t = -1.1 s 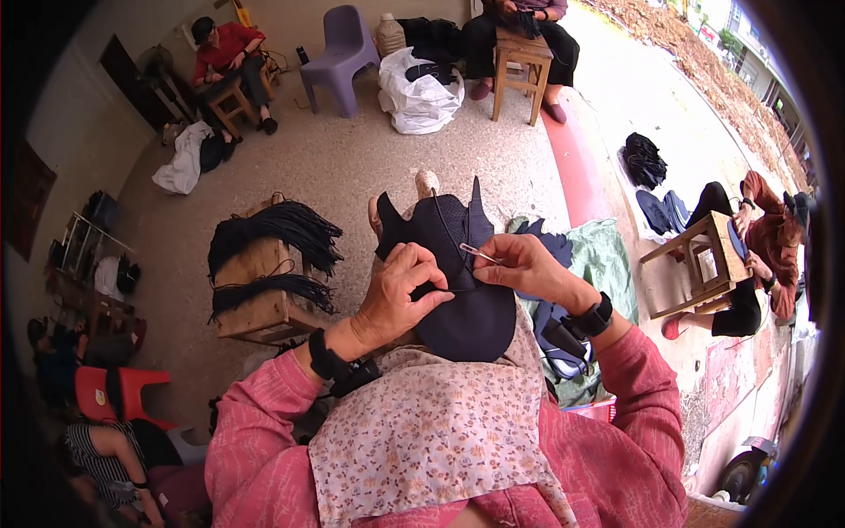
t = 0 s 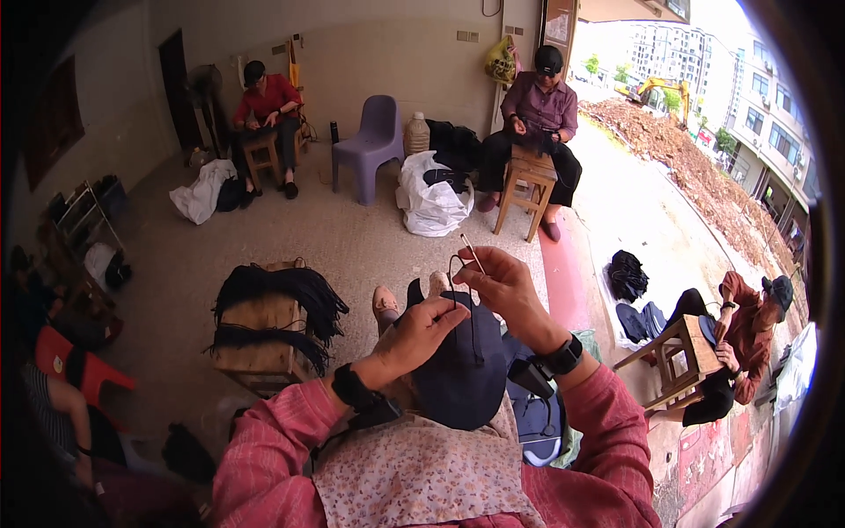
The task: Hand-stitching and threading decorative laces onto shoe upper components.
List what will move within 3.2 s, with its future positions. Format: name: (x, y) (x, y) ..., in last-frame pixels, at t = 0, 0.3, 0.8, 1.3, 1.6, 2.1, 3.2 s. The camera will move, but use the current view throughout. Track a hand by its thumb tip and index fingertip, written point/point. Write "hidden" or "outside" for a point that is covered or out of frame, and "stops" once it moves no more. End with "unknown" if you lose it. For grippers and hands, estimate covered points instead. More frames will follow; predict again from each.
metal lacing needle: (471, 252) (484, 237) (499, 208) (512, 205) (506, 224) (526, 229) (437, 389)
black lace cord: (453, 280) (458, 250) (478, 228) (490, 227) (493, 231) (489, 284) (475, 356)
left hand: (464, 315)/(464, 318) (465, 278)/(471, 279) (475, 247)/(491, 253) (481, 240)/(498, 255) (484, 252)/(499, 265) (453, 334)/(453, 328) (448, 354)/(445, 347)
right hand: (465, 272)/(461, 255) (471, 257)/(469, 238) (489, 224)/(483, 221) (496, 226)/(490, 208) (494, 240)/(491, 237) (518, 232)/(513, 242) (456, 397)/(448, 385)

